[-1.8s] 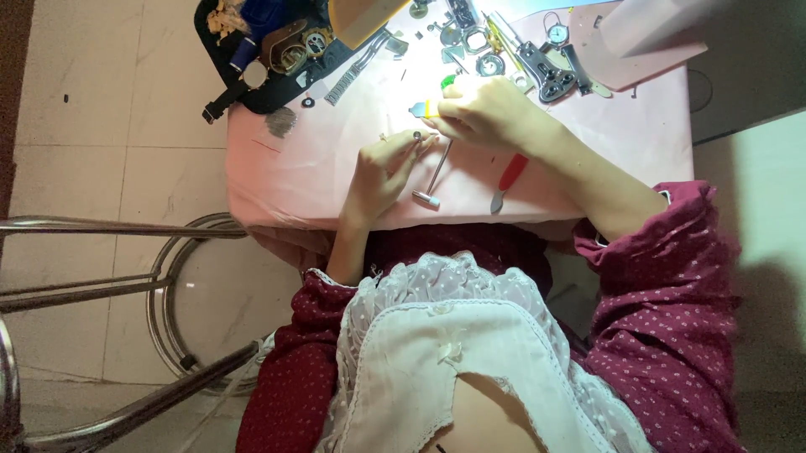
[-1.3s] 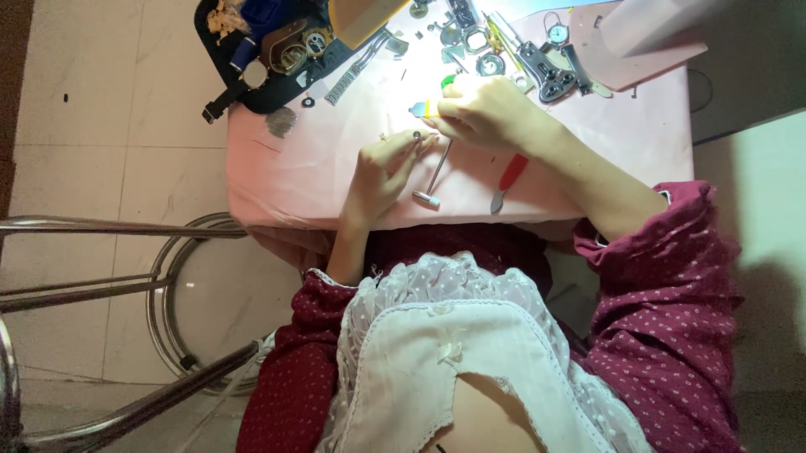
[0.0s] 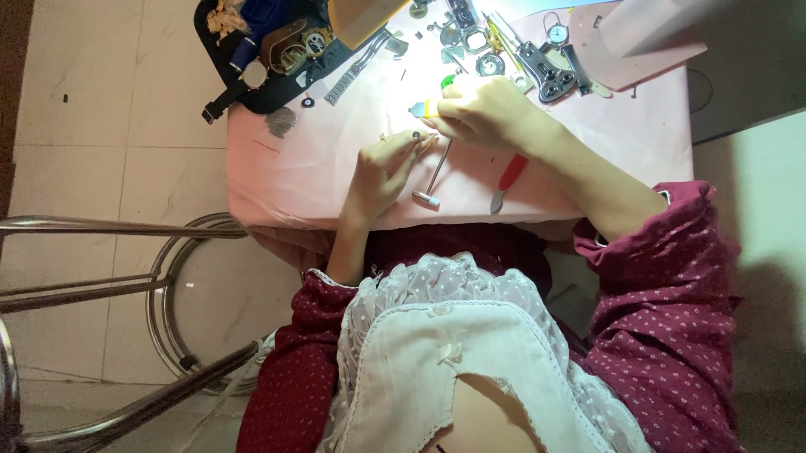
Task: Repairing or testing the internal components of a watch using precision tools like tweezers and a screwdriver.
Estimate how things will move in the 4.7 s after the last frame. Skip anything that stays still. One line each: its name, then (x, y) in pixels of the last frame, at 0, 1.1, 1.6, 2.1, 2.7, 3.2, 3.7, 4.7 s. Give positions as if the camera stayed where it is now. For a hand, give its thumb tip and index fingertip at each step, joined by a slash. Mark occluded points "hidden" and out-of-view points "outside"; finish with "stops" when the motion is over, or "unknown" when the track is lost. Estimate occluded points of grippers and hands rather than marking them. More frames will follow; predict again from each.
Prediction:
small metal watchmaker's hammer: (438, 169) (438, 169) (438, 169) (438, 169) (438, 169) (438, 169) (437, 167) (463, 95)
right hand: (429, 118)/(462, 119) (430, 118)/(467, 123) (429, 118)/(465, 121) (433, 114)/(467, 123) (432, 115)/(467, 123) (433, 115)/(470, 125) (427, 120)/(466, 124) (503, 46)/(516, 72)

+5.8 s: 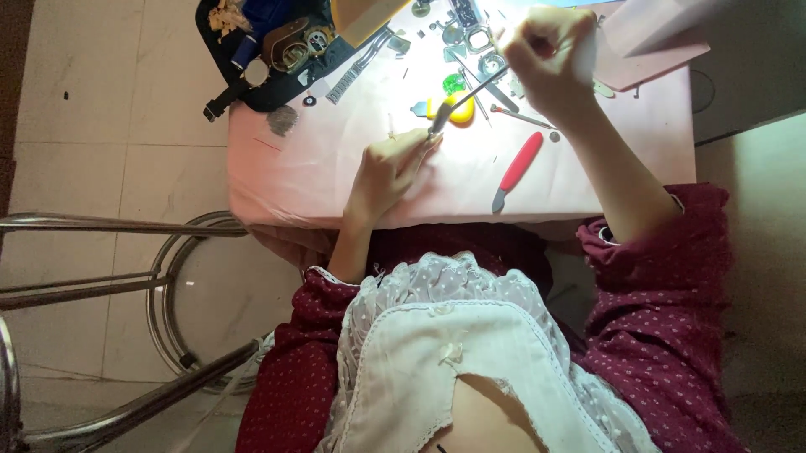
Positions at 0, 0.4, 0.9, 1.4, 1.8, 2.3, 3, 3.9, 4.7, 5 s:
small round-headed metal pin punch: (431, 133) (429, 134) (429, 131) (429, 128) (426, 132) (417, 124) (423, 131) (425, 132) (424, 131) (425, 125)
right hand: (510, 31)/(531, 75) (507, 46)/(521, 75) (521, 48)/(532, 73) (509, 34)/(525, 71) (508, 44)/(517, 69) (493, 32)/(512, 75) (503, 47)/(511, 73) (500, 46)/(508, 65) (513, 43)/(524, 72) (498, 18)/(511, 71)

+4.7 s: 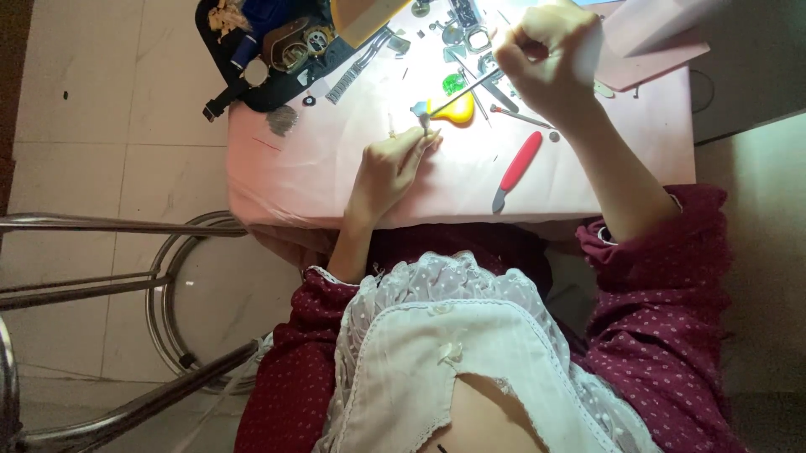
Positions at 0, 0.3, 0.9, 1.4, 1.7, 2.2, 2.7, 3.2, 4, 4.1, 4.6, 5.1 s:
small metal watchmaker's hammer: (462, 92) (477, 78) (465, 89) (462, 94) (461, 85) (461, 103) (450, 103) (487, 100) (475, 76) (476, 75) (480, 77) (485, 78)
right hand: (513, 44)/(524, 72) (498, 18)/(511, 71) (511, 33)/(523, 71) (512, 41)/(529, 70) (503, 26)/(512, 58) (474, 59)/(505, 79) (450, 92)/(473, 68) (515, 80)/(523, 68) (518, 60)/(531, 65) (518, 58)/(530, 68) (519, 49)/(525, 71) (522, 52)/(522, 67)

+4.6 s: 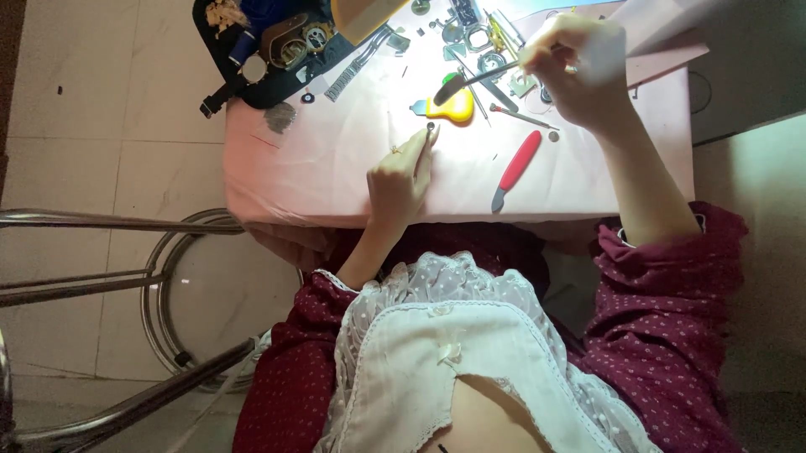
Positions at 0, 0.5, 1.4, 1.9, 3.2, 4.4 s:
small metal watchmaker's hammer: (481, 76) (486, 77) (470, 100) (474, 108) (445, 109) (446, 108)
small round-headed metal pin punch: (431, 127) (431, 127) (429, 127) (427, 126) (412, 135) (408, 136)
right hand: (521, 48)/(526, 71) (523, 52)/(523, 67) (493, 80)/(511, 91) (488, 89)/(517, 90) (464, 96)/(485, 89) (476, 98)/(486, 91)

